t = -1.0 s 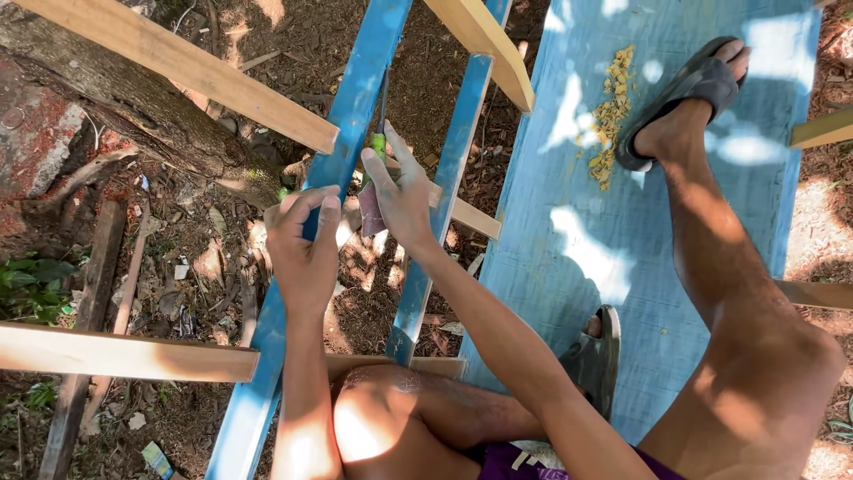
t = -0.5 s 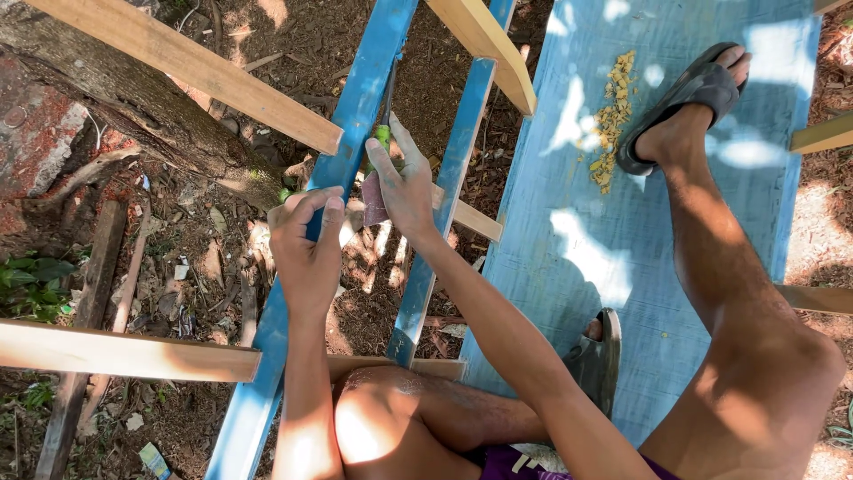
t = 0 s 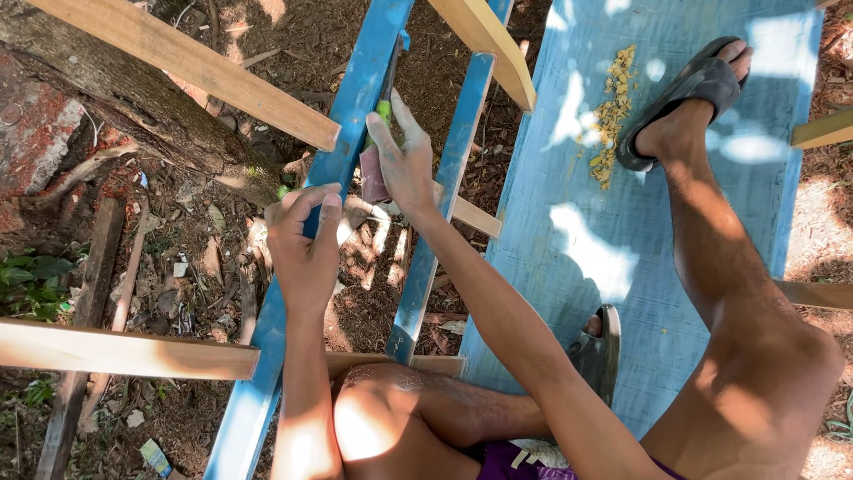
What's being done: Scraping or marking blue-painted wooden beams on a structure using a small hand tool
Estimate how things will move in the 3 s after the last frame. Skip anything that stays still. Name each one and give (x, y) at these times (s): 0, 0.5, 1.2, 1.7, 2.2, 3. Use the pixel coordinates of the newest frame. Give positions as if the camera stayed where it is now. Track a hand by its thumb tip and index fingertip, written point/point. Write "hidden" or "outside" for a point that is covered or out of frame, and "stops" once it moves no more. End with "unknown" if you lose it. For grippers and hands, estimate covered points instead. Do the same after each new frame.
green-handled knife: (384, 108) (403, 121) (380, 136) (393, 89) (410, 186) (331, 253)
folded reddish sandpaper: (372, 176) (400, 193) (372, 209) (379, 154) (410, 242) (416, 125)
left hand: (334, 196)/(343, 190) (336, 191)/(346, 186) (334, 193)/(345, 185) (338, 198)/(344, 189) (347, 200)/(352, 188) (314, 193)/(341, 217)
right hand: (373, 114)/(397, 87) (401, 125)/(411, 99) (369, 147)/(387, 118) (383, 97)/(405, 72) (408, 181)/(409, 158) (419, 106)/(419, 99)

